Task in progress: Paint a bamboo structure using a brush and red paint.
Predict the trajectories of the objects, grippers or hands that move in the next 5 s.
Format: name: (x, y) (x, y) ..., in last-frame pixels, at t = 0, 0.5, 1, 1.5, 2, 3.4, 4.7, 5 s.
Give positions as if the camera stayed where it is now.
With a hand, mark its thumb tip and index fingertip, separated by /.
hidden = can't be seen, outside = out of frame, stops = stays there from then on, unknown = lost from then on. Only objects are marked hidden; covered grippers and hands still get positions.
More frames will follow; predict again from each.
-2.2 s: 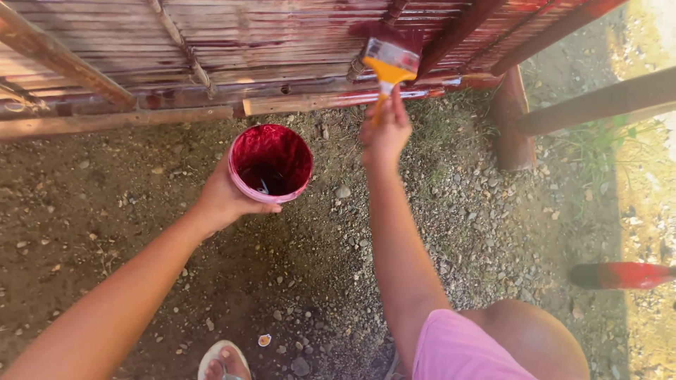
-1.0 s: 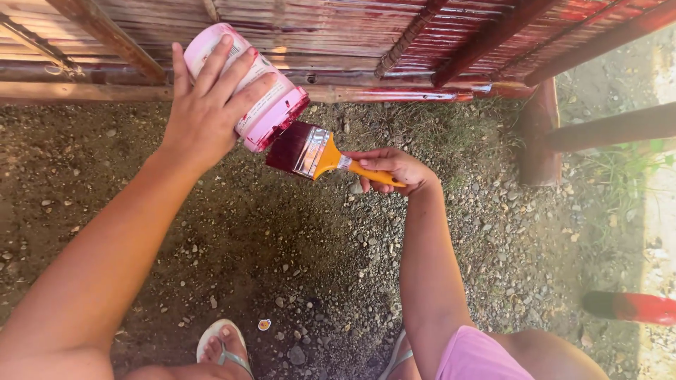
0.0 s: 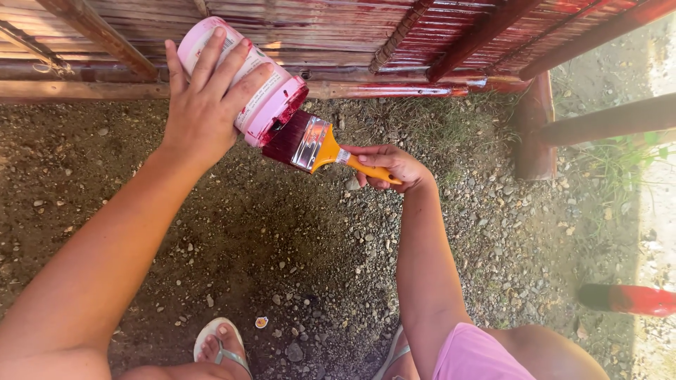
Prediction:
pink paint tub: (242, 81) (238, 80) (241, 70) (240, 70) (243, 90) (255, 117) (262, 128) (247, 133)
paintbrush with orange handle: (324, 149) (323, 149) (321, 154) (334, 134) (346, 119) (375, 60) (389, 55) (366, 54)
left hand: (238, 120)/(267, 72) (239, 127)/(261, 66) (239, 108)/(266, 63) (237, 110)/(264, 67) (262, 135)/(215, 59) (271, 163)/(249, 90) (272, 174)/(256, 103) (259, 178)/(246, 114)
right hand: (361, 157)/(343, 148) (360, 159)/(342, 148) (358, 162)/(339, 152) (370, 149)/(353, 136) (379, 140)/(364, 124) (365, 100)/(379, 79) (377, 89)/(389, 72) (357, 91)/(354, 88)

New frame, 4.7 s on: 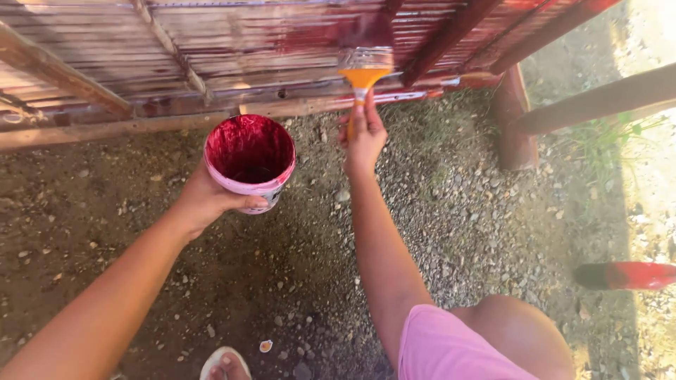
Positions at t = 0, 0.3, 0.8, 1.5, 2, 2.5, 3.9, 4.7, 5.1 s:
pink paint tub: (249, 161) (235, 168) (229, 166) (243, 164) (252, 163) (252, 161) (214, 169) (235, 161) (230, 154)
paintbrush with orange handle: (364, 75) (342, 75) (361, 70) (369, 88) (382, 75) (391, 39) (324, 126) (354, 111) (316, 160)
left hand: (263, 206)/(241, 138) (251, 212)/(232, 149) (246, 213)/(234, 153) (258, 208)/(242, 147) (266, 206)/(247, 143) (263, 203)/(242, 138) (234, 209)/(201, 146) (245, 205)/(211, 136) (238, 189)/(203, 123)
right hand: (357, 108)/(367, 90) (338, 111)/(335, 108) (359, 98)/(357, 92) (356, 119)/(368, 99) (373, 111)/(384, 88) (371, 78)/(387, 51) (331, 140)/(330, 132) (363, 127)/(362, 120) (353, 164)/(337, 156)

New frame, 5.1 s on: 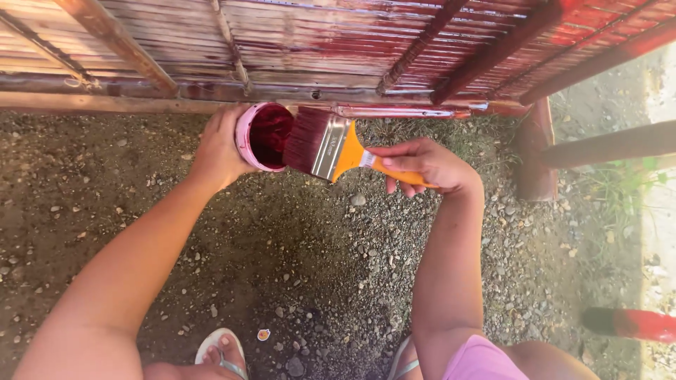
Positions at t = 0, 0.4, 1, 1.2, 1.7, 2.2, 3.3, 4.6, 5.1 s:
pink paint tub: (265, 137) (239, 105) (264, 95) (267, 93) (268, 93) (269, 92) (280, 110) (250, 136) (237, 148)
paintbrush with orange handle: (349, 152) (346, 160) (323, 171) (323, 170) (323, 168) (330, 164) (405, 129) (388, 100) (289, 93)
left hand: (267, 172)/(246, 104) (240, 145)/(250, 87) (248, 115)/(295, 96) (252, 112)/(294, 101) (252, 111)/(296, 102) (257, 110)/(297, 93) (288, 159)/(259, 85) (258, 182)/(237, 115) (247, 188)/(229, 125)
right hand: (384, 161)/(368, 152) (376, 167)/(364, 161) (356, 177)/(342, 174) (355, 176)/(343, 174) (356, 175)/(342, 172) (362, 174)/(347, 169) (415, 150)/(408, 143) (365, 126)/(384, 110) (299, 122)/(299, 106)

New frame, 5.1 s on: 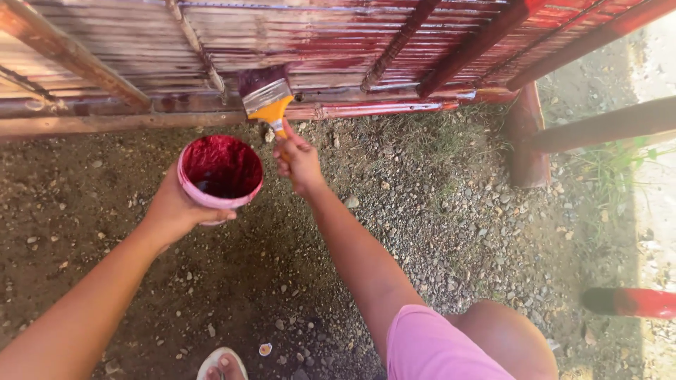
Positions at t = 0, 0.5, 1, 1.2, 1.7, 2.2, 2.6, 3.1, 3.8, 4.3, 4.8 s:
pink paint tub: (220, 176) (228, 184) (227, 176) (244, 183) (254, 178) (261, 189) (252, 186) (256, 189) (237, 181) (228, 183) (252, 182)
paintbrush with orange handle: (270, 109) (317, 85) (374, 65) (374, 57) (339, 69) (342, 54) (341, 105) (282, 49) (362, 74) (409, 54) (365, 89)
left hand: (234, 218)/(208, 152) (240, 233)/(221, 157) (238, 222)/(216, 151) (252, 229)/(233, 156) (261, 227)/(244, 153) (266, 235)/(251, 163) (258, 233)/(241, 159) (263, 233)/(249, 164) (249, 224)/(230, 161) (243, 228)/(218, 158) (261, 222)/(248, 161)
right hand: (283, 138)/(282, 121) (311, 110)/(314, 95) (361, 101)/(377, 81) (350, 95)/(369, 70) (324, 118)/(343, 88) (329, 101)/(341, 70) (326, 139)/(342, 116) (292, 94)/(287, 85) (348, 105)/(360, 85) (389, 89)/(407, 64) (356, 123)/(363, 107)

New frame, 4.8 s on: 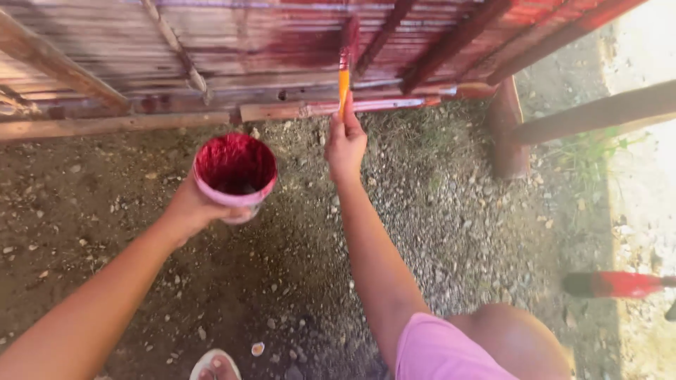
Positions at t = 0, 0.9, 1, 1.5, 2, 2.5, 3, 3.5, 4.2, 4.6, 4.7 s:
pink paint tub: (235, 175) (240, 175) (240, 176) (236, 169) (241, 174) (238, 173) (223, 172) (210, 178) (219, 163) (217, 170) (218, 169)
paintbrush with orange handle: (344, 78) (347, 64) (354, 69) (375, 23) (283, 28) (276, 13) (373, 120) (326, 94) (314, 93) (352, 98) (350, 99)
left hand: (246, 214)/(230, 154) (250, 219)/(231, 156) (251, 222)/(230, 154) (249, 215)/(229, 147) (254, 221)/(243, 159) (250, 218)/(233, 150) (237, 215)/(216, 151) (225, 219)/(206, 158) (233, 205)/(212, 143) (229, 211)/(212, 149) (231, 210)/(213, 148)
right hand: (337, 112)/(343, 97) (342, 97)/(347, 79) (351, 96)/(348, 80) (391, 58)/(374, 47) (311, 68)/(296, 41) (296, 56)/(298, 29) (376, 134)/(375, 126) (324, 102)/(323, 100) (316, 97)/(319, 106) (350, 108)/(349, 118) (365, 115)/(370, 119)

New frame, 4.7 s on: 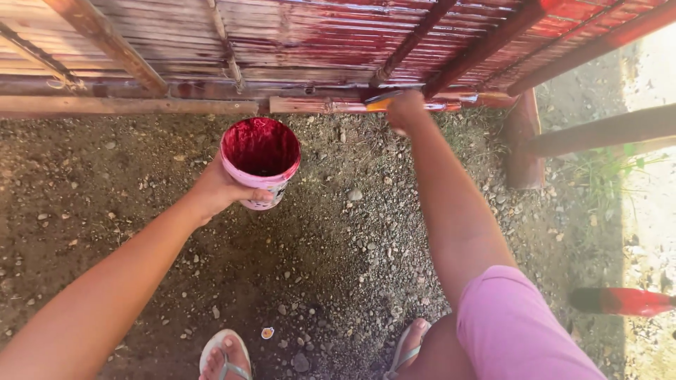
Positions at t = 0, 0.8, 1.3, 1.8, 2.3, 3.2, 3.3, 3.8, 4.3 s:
pink paint tub: (260, 160) (255, 170) (265, 173) (273, 176) (202, 136) (209, 104) stops
paintbrush with orange handle: (380, 103) (332, 112) (391, 117) (312, 126) (308, 155) (283, 179) (283, 178) (283, 178) (290, 167)
left hand: (270, 201)/(256, 140) (260, 212)/(240, 149) (272, 213)/(254, 151) (281, 214)/(264, 156) (209, 162)/(199, 105) (197, 121)/(239, 100) (198, 120)/(238, 101) (212, 114)/(242, 101) (208, 120)/(245, 102)
right hand: (394, 120)/(398, 124) (335, 140)/(338, 139) (395, 132)/(397, 125) (317, 143)/(319, 136) (333, 165)/(323, 154) (314, 190)/(299, 178) (315, 190)/(300, 177) (315, 192)/(299, 177) (322, 184)/(306, 168)

